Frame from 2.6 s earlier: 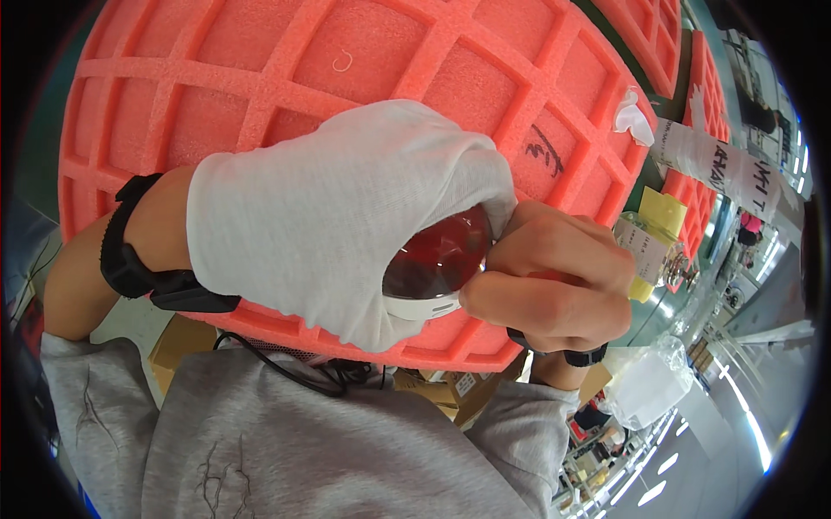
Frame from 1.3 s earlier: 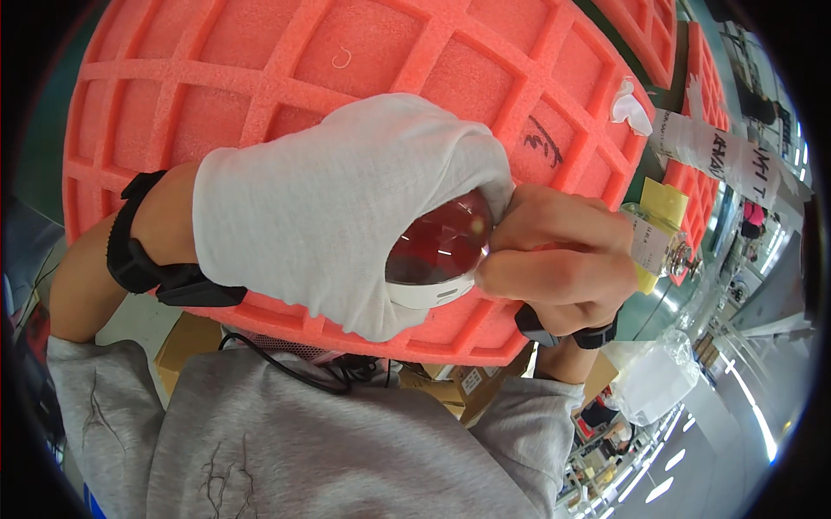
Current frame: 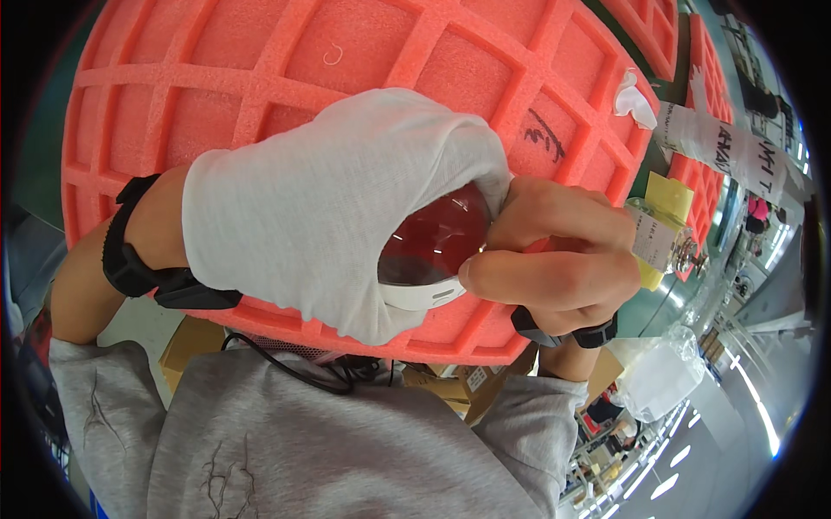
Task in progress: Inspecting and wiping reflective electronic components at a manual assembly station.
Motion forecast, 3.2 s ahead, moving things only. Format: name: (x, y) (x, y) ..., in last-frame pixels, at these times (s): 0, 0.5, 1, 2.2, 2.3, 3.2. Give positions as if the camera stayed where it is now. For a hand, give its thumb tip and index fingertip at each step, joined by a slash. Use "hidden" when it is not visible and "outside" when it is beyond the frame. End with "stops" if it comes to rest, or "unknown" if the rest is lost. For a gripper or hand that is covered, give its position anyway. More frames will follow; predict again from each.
white ball-shaped device with reflective dome: (432, 247) (433, 248) (430, 249) (436, 230) (457, 240) (476, 195)
left hand: (418, 276)/(478, 208) (411, 280)/(473, 208) (414, 278)/(476, 208) (442, 270)/(495, 205) (467, 289)/(479, 257) (512, 192)/(532, 174)
right hand: (490, 276)/(480, 280) (492, 279)/(487, 283) (493, 273)/(483, 281) (555, 254)/(546, 252) (605, 246)/(589, 239) unknown

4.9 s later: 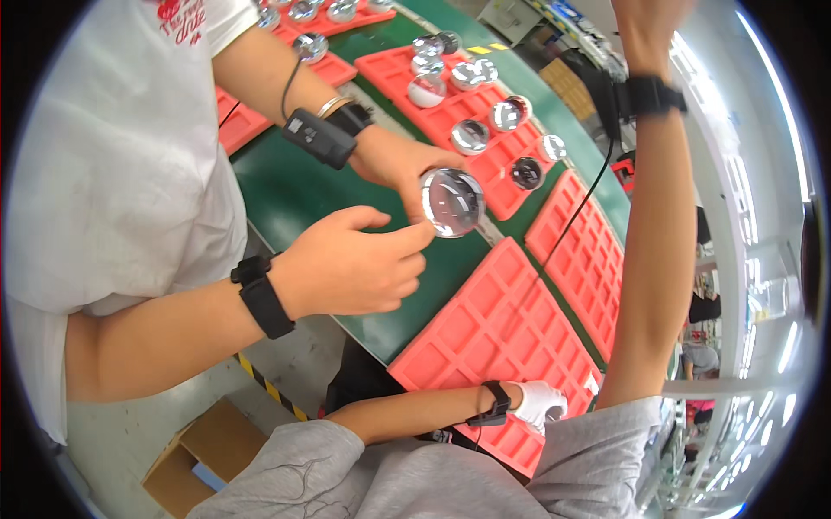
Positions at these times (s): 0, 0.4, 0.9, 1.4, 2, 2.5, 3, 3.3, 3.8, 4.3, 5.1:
white ball-shaped device with reflective dome: (552, 414) (485, 374) (495, 379) (498, 378) (492, 377) (492, 377) (495, 376) (500, 377) (497, 371) (501, 376) (483, 374)
small wooden-handled brush: hidden (627, 396) (546, 354) (512, 333) (534, 337) (671, 197) hidden hidden hidden hidden hidden
left hand: (548, 425)/(557, 415) (490, 382)/(501, 370) (489, 391)/(503, 383) (497, 395)/(507, 383) (487, 398)/(504, 385) (486, 391)/(509, 374) (494, 385)/(491, 381) (494, 391)/(493, 380) (511, 381)/(506, 372) (496, 390)/(494, 380) (477, 400)/(489, 377)

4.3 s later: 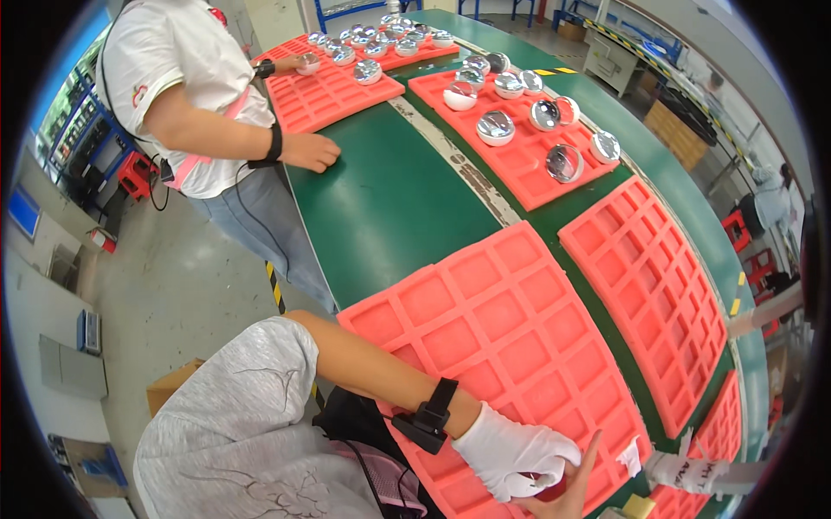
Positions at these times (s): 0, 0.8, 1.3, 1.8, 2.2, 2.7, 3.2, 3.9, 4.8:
white ball-shaped device with reflective dome: (545, 483) (524, 462) stops
left hand: (522, 491)/(529, 477) (491, 486)/(527, 470) (489, 481)/(525, 464) (498, 488)/(537, 471) (492, 476)/(541, 466) (495, 473)/(535, 463) (496, 474)/(533, 461) (492, 470)/(539, 453) (527, 464)/(555, 449)
right hand: (514, 498)/(588, 439) (498, 488)/(590, 420) (497, 485)/(585, 416) (498, 483)/(583, 416) (502, 478)/(584, 413) (501, 479)/(572, 419) unknown

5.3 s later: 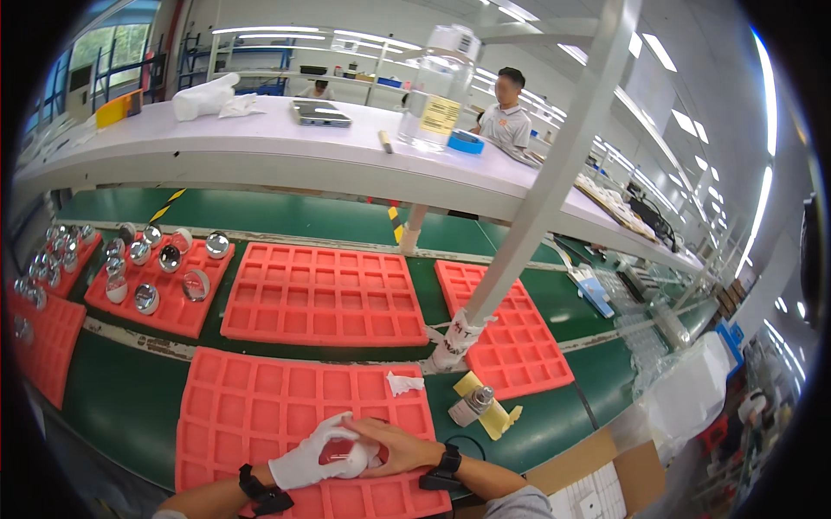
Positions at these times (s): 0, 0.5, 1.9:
white ball-shaped device with reflective dome: (347, 455) (350, 458) (309, 392)
left hand: (350, 471)/(352, 428) (362, 469)/(343, 404) (283, 368)/(294, 345)
right hand: (362, 472)/(341, 415) (360, 473)/(345, 434) (297, 394)/(290, 357)

